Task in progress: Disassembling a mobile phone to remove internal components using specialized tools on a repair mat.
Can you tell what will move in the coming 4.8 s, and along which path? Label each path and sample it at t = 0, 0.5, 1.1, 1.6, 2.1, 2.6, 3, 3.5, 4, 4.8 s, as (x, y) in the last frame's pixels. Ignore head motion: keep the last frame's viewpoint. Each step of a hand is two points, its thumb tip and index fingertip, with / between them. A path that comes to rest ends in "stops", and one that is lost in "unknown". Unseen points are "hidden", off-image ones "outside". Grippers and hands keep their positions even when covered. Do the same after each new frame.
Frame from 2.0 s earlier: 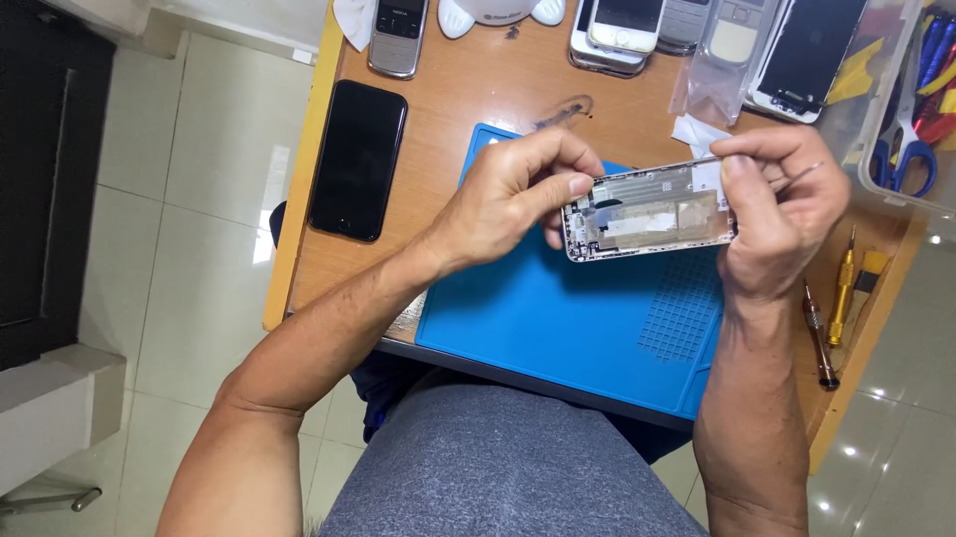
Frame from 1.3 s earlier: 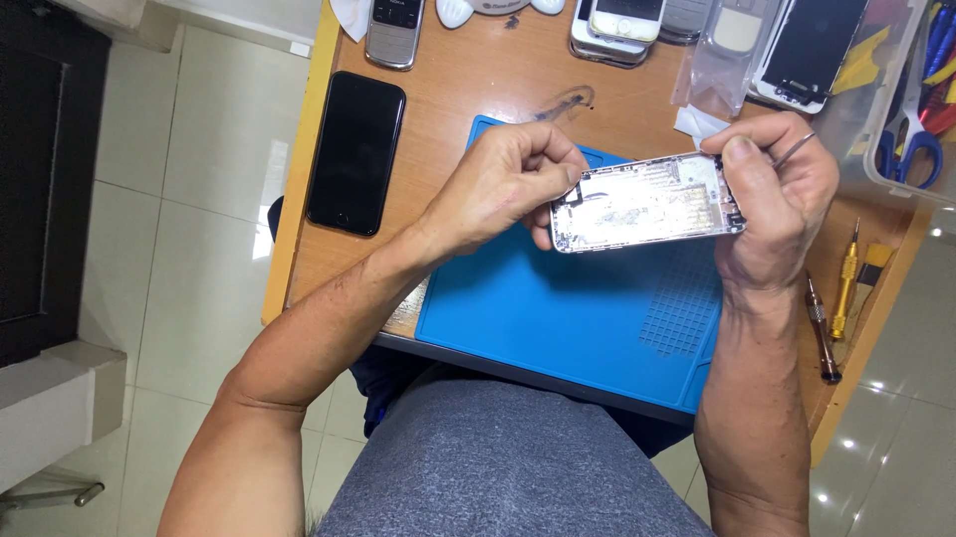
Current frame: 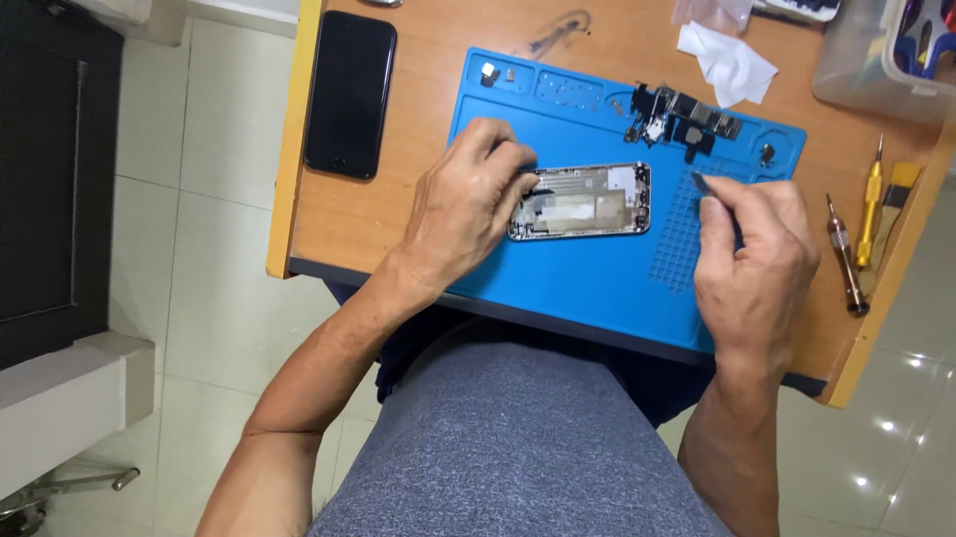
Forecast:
black precision screwdriver: hidden hidden (786, 253) (786, 253) (803, 240) (721, 245) (622, 224) (599, 213) (598, 211) (581, 211)
metal tweezers: (711, 194) (779, 219) (835, 154) (813, 174) stops
left hand: (530, 173)/(527, 160) (540, 242)/(512, 162) (533, 225)/(514, 167) (536, 232)/(513, 168) (536, 235)/(511, 171) (541, 235)/(511, 172) (541, 235)/(511, 174) (545, 237)/(511, 175) (545, 237)/(509, 175) (540, 227)/(511, 177)
right hand: (713, 200)/(708, 176) (781, 194)/(787, 178) (841, 136)/(847, 138) (843, 158)/(865, 153) (794, 243)/(814, 245) (719, 256)/(743, 230) (623, 229)/(628, 219) (598, 223)/(604, 215) (599, 218)/(604, 209) (590, 219)/(585, 226)

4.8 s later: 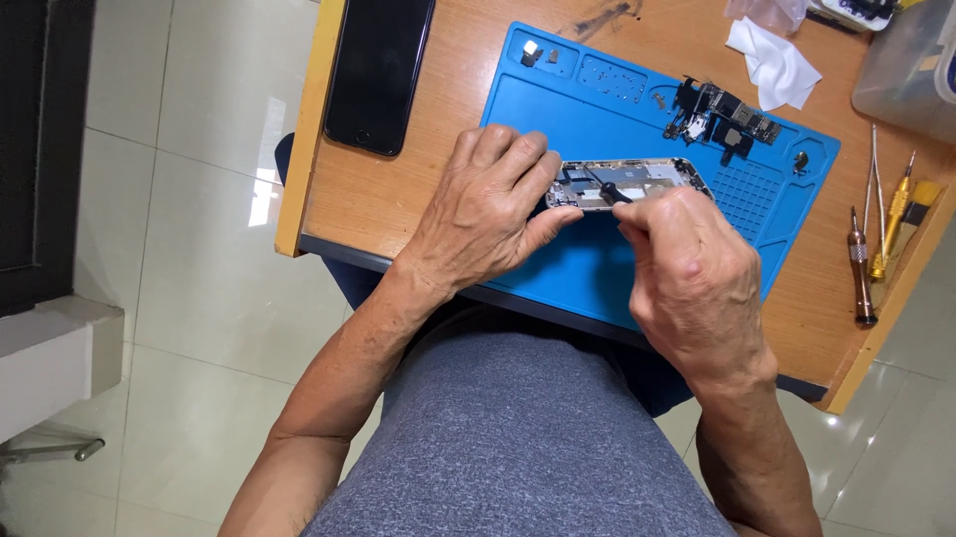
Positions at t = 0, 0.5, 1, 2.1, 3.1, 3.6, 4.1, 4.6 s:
silver phone housing: (627, 185) (625, 185) (626, 186) (611, 203) (615, 200) (628, 195) stops
black precision screwdriver: (623, 203) (630, 206) (634, 204) (634, 182) (656, 220) (639, 222) (614, 215) (612, 213)
left hand: (584, 217)/(552, 162) (583, 217)/(551, 161) (584, 218)/(553, 163) (571, 249)/(554, 162) (564, 233)/(548, 173) (577, 239)/(556, 170) stops
right hand: (632, 213)/(627, 219) (617, 217)/(640, 184) (646, 215)/(645, 173) (637, 196)/(642, 154) (673, 233)/(666, 213) (646, 236)/(646, 228) (620, 226)/(621, 221) (617, 225)/(619, 218)

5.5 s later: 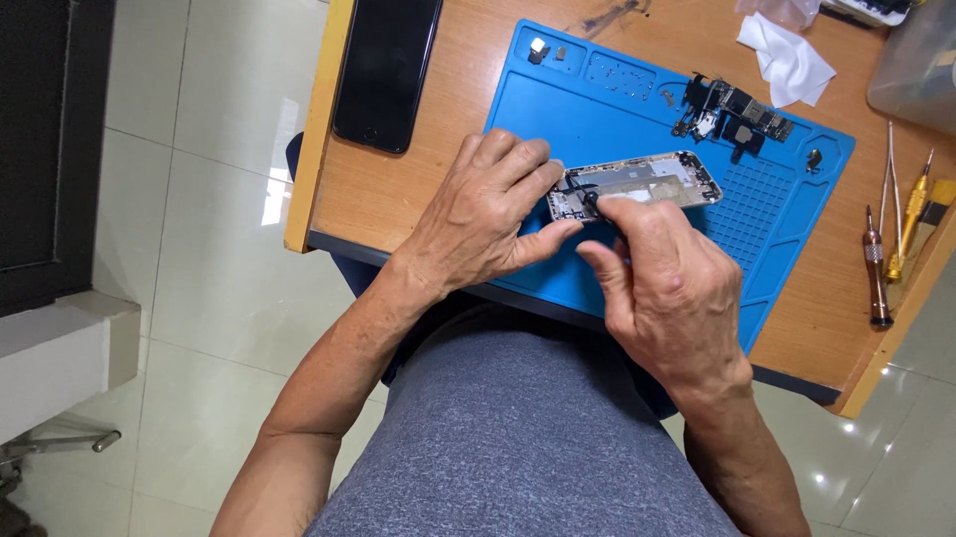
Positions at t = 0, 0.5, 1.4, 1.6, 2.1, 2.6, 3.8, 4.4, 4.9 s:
silver phone housing: (633, 186) (634, 187) (630, 189) (618, 201) (612, 207) (605, 206) (603, 206) (608, 196) (608, 195)
black precision screwdriver: (600, 207) (599, 208) (626, 220) (661, 176) (670, 152) (652, 146) stops
left hand: (583, 228)/(557, 174) (584, 230)/(557, 172) (582, 234)/(558, 172) (574, 244)/(555, 165) (565, 246)/(568, 162) (568, 248)/(563, 171) (567, 244)/(556, 183) (569, 224)/(554, 173) (568, 221)/(554, 173)
right hand: (583, 241)/(602, 207) (619, 228)/(607, 203) (639, 232)/(638, 200) (682, 191)/(680, 166) (693, 166)/(689, 152) (608, 185)/(607, 172) (605, 188)/(579, 173) (654, 187)/(639, 168) (645, 178)/(628, 172)

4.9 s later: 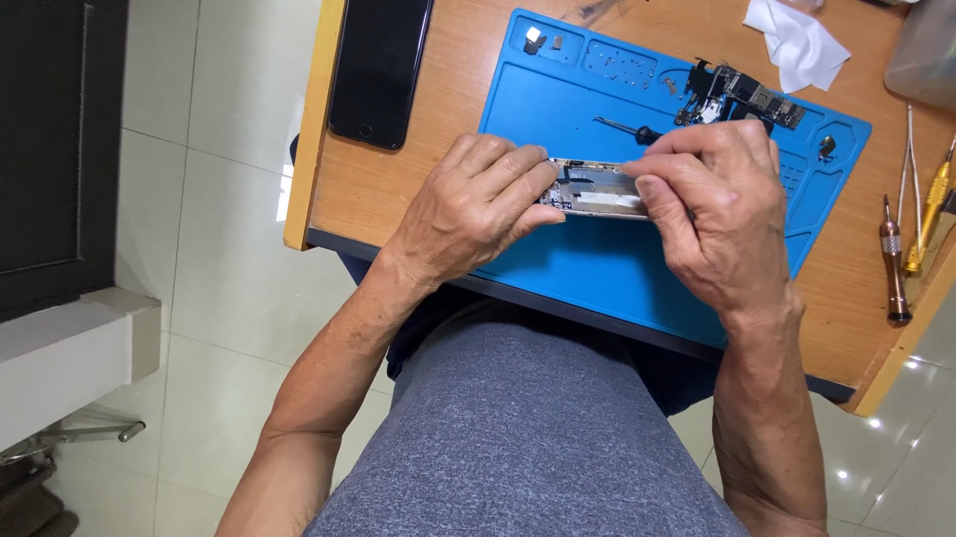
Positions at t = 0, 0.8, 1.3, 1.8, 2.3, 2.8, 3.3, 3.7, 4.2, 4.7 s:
silver phone housing: (609, 189) (602, 200) (604, 200) (609, 199) (603, 212) (598, 218) (598, 218) (598, 215) (600, 208) (707, 11)
black precision screwdriver: (648, 137) (648, 137) (648, 137) (648, 137) (651, 140) (656, 142) (659, 144) (675, 135) stops
small metal bracket: hidden hidden (583, 185) (606, 138) stops
left hand: (566, 217)/(552, 168) (566, 244)/(549, 179) (567, 244)/(551, 179) (557, 173)/(544, 159) (546, 155)/(541, 166) (557, 129)/(550, 129) (579, 90)/(574, 106) (564, 136)/(546, 131) (563, 166)/(567, 161) outside
right hand: (646, 171)/(629, 165) (604, 152)/(605, 156) (597, 176)/(606, 173) (617, 131)/(640, 133) (648, 132)/(659, 121) (640, 133)/(655, 126) (642, 138)/(658, 132) (614, 180)/(629, 168) (627, 176)/(636, 173) outside

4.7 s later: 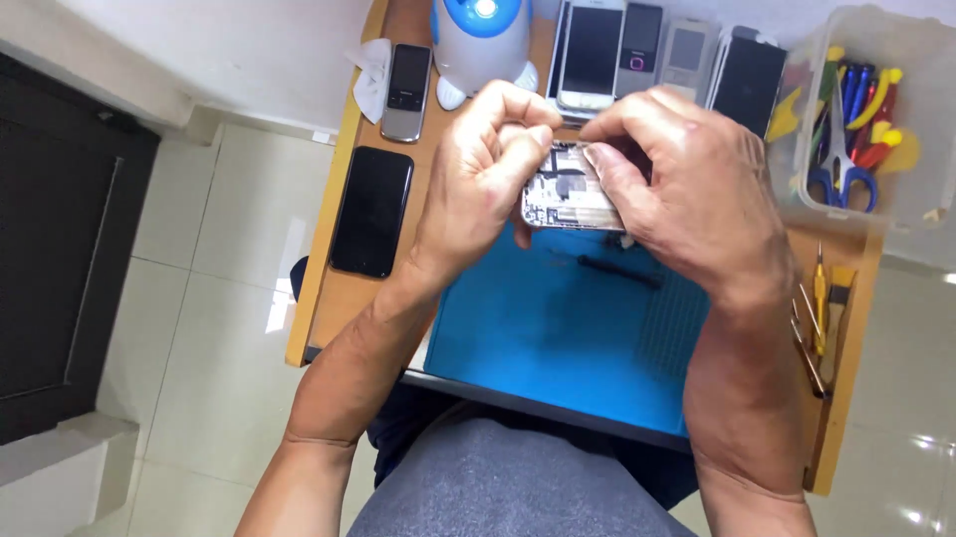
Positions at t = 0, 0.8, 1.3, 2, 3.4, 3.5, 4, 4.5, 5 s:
silver phone housing: (590, 189) (602, 215) (590, 214) (582, 206) stops
left hand: (547, 130)/(555, 131) (549, 158)/(563, 159) (556, 170)/(556, 175) (555, 165)/(558, 166) (546, 166)/(554, 171) stops
right hand: (597, 147)/(591, 137) (588, 173)/(585, 194) (583, 164)/(581, 175) (578, 157)/(577, 166) (575, 164)/(574, 173) (579, 165)/(577, 174) (572, 164)/(566, 170) (574, 163)/(562, 161) (572, 161)/(562, 163)

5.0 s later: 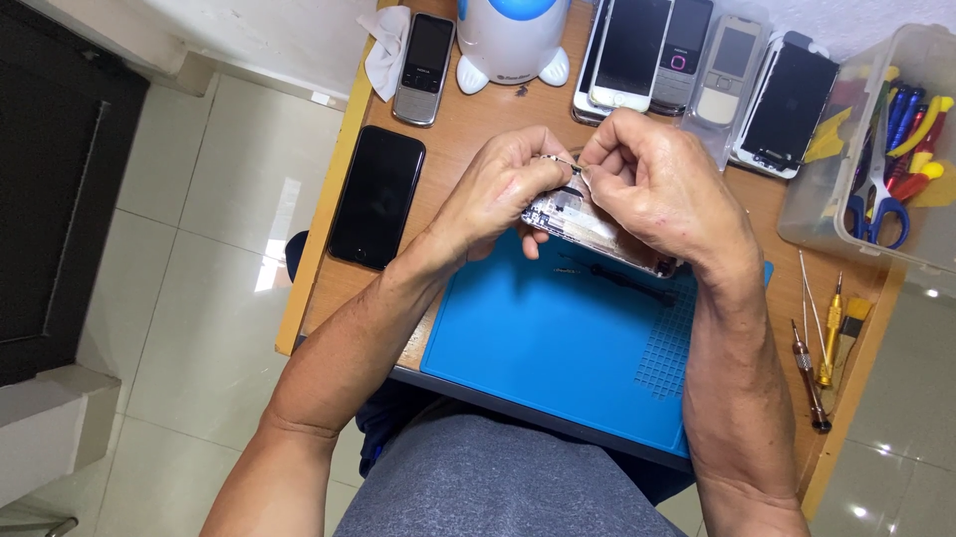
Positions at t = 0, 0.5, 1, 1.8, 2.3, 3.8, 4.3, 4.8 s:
left hand: (567, 174)/(572, 180) (568, 171)/(569, 179) (564, 174)/(569, 184) (567, 172)/(569, 181) (564, 171)/(573, 181) (563, 176)/(563, 179) (563, 175)/(563, 179) (564, 173)/(571, 159)
right hand: (599, 174)/(587, 174) (600, 175)/(588, 177) (594, 173)/(592, 177) (592, 178)/(584, 170) (578, 178)/(586, 177) stops

